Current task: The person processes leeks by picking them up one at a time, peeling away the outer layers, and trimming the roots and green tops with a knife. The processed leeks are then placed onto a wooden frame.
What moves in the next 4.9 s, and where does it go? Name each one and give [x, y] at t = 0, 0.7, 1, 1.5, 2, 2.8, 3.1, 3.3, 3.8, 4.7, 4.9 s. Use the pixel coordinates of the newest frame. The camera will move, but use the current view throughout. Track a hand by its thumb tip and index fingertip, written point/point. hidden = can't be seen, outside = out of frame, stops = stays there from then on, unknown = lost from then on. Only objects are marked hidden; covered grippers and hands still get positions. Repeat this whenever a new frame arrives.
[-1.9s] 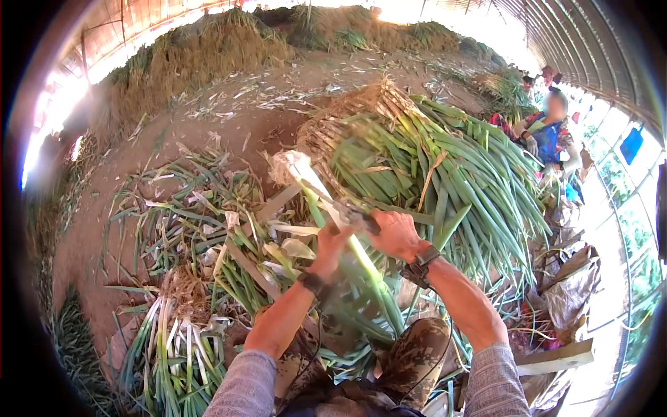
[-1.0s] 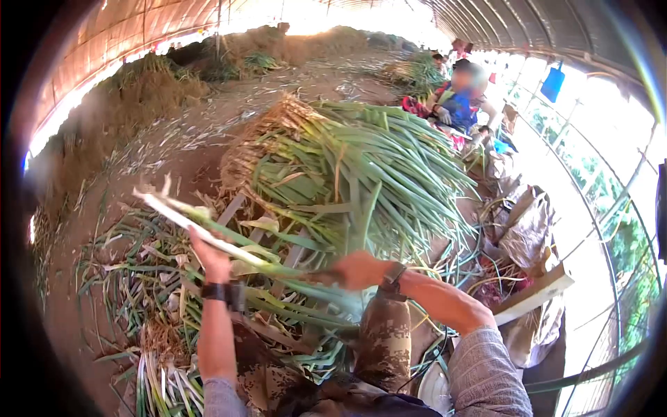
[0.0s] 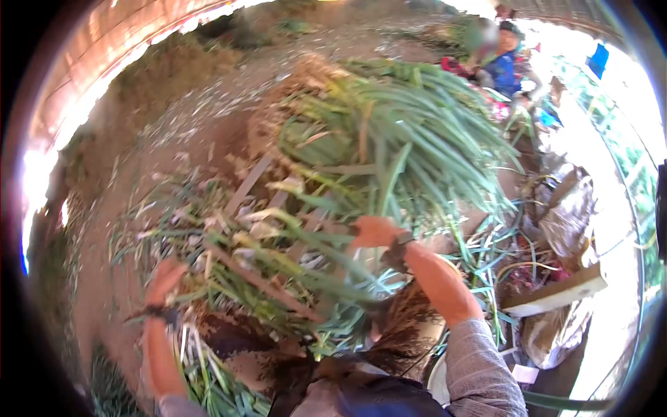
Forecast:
long knife with dark handle: [339, 228] [342, 241] [337, 232] [344, 213] [407, 108] [376, 116] [358, 159] [358, 175] [387, 236] [468, 276] [458, 251]
loose leek leaves: [297, 245] [287, 222] [313, 200] [255, 125] hidden hidden hidden hidden hidden hidden hidden
large bunch of unpeeled leeks: hidden hidden hidden hidden [354, 138] [367, 156] [351, 187] [355, 213] [352, 226] [356, 240] [361, 246]
left hand: [177, 265]/[172, 259] [282, 226]/[266, 230] [294, 187]/[287, 199] [217, 116]/[217, 120] [330, 118]/[320, 111] [350, 131]/[348, 138] [348, 187]/[347, 187] [351, 223]/[349, 221] [320, 191]/[313, 183] [353, 207]/[346, 193] [353, 182]/[349, 171]
right hand: [351, 242]/[356, 234] [361, 252]/[366, 245] [359, 242]/[363, 238] [362, 233]/[362, 226] [414, 134]/[419, 136] [389, 138]/[394, 133] [377, 173]/[377, 164] [384, 191]/[382, 177] [415, 247]/[408, 225] [473, 294]/[477, 290] [469, 276]/[471, 275]

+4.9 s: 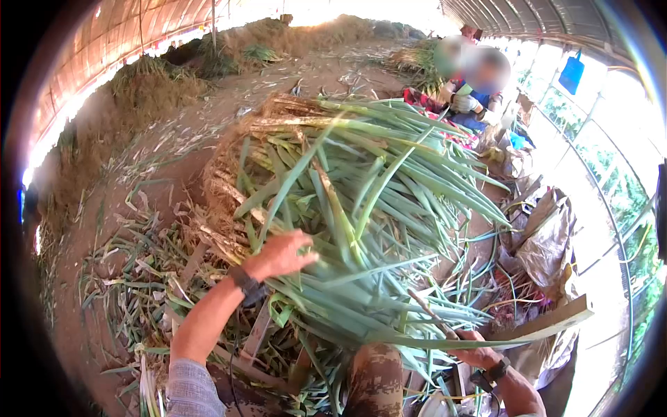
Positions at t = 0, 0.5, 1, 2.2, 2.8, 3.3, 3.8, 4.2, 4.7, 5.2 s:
long knife with dark handle: [436, 318] [430, 285] [411, 294] [433, 308] [461, 284] [438, 317] [458, 324] [417, 279] [413, 270] [411, 330]
small bunch of unpeeled leeks: [354, 130] [354, 130] [376, 146] [379, 172] [368, 192] [345, 287] [317, 299] [329, 283] stops
unpeeled leek with bent leaf: [342, 221] [342, 221] [342, 221] [342, 221] [342, 221] [342, 221] [342, 221] [342, 221] [340, 239] [321, 280]
left hand: [315, 257]/[309, 241] [354, 149]/[365, 113] [359, 151]/[362, 131] [354, 170]/[361, 160] [356, 190]/[353, 181] [346, 300]/[367, 289] [288, 293]/[314, 286] [349, 251]/[343, 246] [331, 219]/[331, 215] [255, 317]/[266, 317]
right hand: [448, 343]/[451, 340] [440, 307]/[440, 298] [428, 319]/[423, 309] [442, 334]/[438, 328] [466, 315]/[464, 310] [454, 350]/[455, 340] [470, 356]/[476, 345] [428, 292]/[436, 288] [429, 295]/[435, 287] [437, 355]/[445, 340]

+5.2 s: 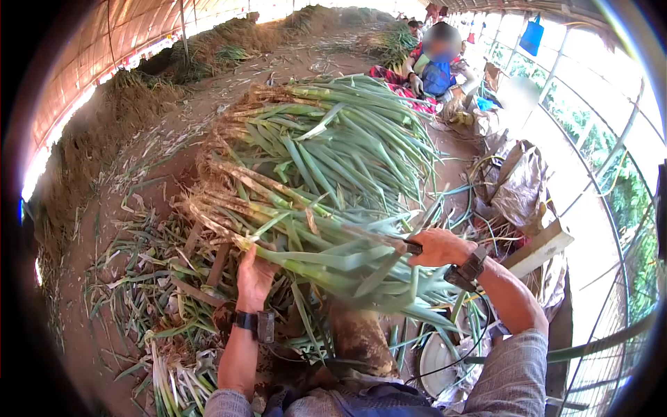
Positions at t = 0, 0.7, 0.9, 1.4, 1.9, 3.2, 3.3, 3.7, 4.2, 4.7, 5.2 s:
long knife with dark handle: [384, 241] [354, 284] [337, 278] [325, 271] [321, 282] [301, 225] [300, 222] [315, 259] [343, 242] [320, 269] [313, 293]
long slender leek: [287, 261] [312, 267] [306, 270] [298, 261] [284, 269] [288, 266] [288, 273] [259, 272] [112, 284] [137, 377] [137, 377]
left hand: [251, 242]/[261, 241] [274, 244]/[288, 240] [270, 247]/[282, 242] [256, 235]/[267, 234] [228, 225]/[236, 222] [238, 232]/[254, 234] [236, 233]/[253, 235] [213, 238]/[222, 237] [71, 244]/[74, 245] [93, 310]/[93, 307] [246, 261]/[247, 262]
right hand: [410, 261]/[417, 250] [367, 295]/[377, 283] [351, 291]/[363, 282] [333, 280]/[340, 269] [327, 288]/[327, 275] [307, 233]/[314, 226] [304, 233]/[313, 225] [337, 270]/[345, 257] [359, 253]/[365, 244] [346, 277]/[350, 266] [338, 307]/[346, 295]

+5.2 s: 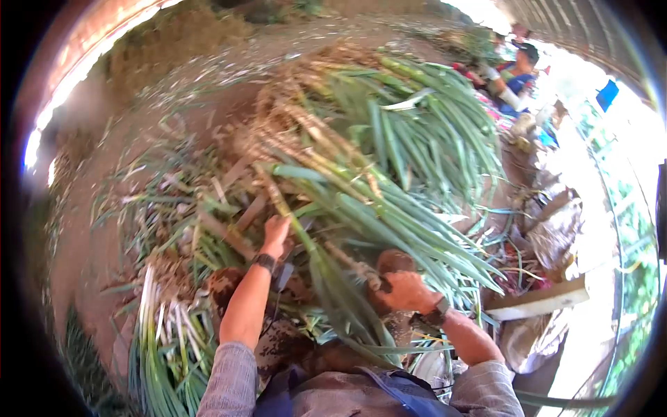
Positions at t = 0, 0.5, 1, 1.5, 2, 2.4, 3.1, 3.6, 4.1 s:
long knife with dark handle: [356, 268] [361, 267] [378, 277] [360, 270] [380, 280] [375, 278] [367, 253] [380, 257] [364, 227]
thick leafy leek: [313, 250] [309, 247] [334, 266] [325, 254] [351, 271] [340, 264] [362, 268] [366, 269] [362, 263]
left hand: [290, 213]/[289, 214] [291, 204]/[290, 209] [305, 218]/[311, 216] [297, 209]/[301, 208] [329, 241]/[346, 248] [306, 216]/[315, 214] [342, 240]/[346, 237] [339, 238]/[342, 234] [329, 234]/[337, 230]
right hand: [379, 290]/[388, 279] [380, 292]/[388, 281] [398, 300]/[406, 292] [376, 287]/[385, 279] [393, 295]/[404, 287] [389, 299]/[397, 287] [382, 266]/[389, 254] [390, 265]/[402, 262] [370, 234]/[382, 225]

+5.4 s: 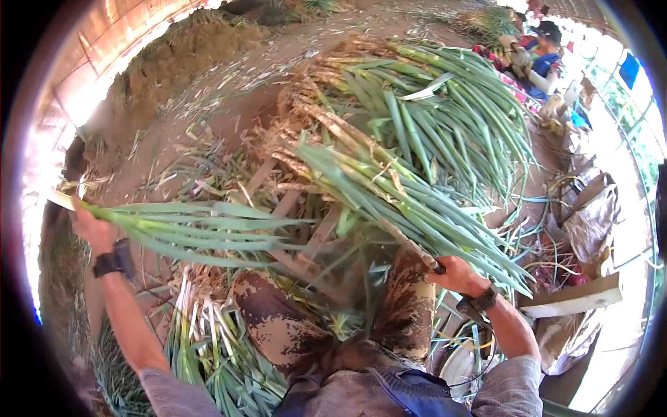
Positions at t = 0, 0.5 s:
long knife with dark handle: [414, 248] [402, 203]
left hand: [90, 194]/[86, 194] [184, 210]/[185, 210]
right hand: [428, 275]/[432, 266] [414, 221]/[423, 213]

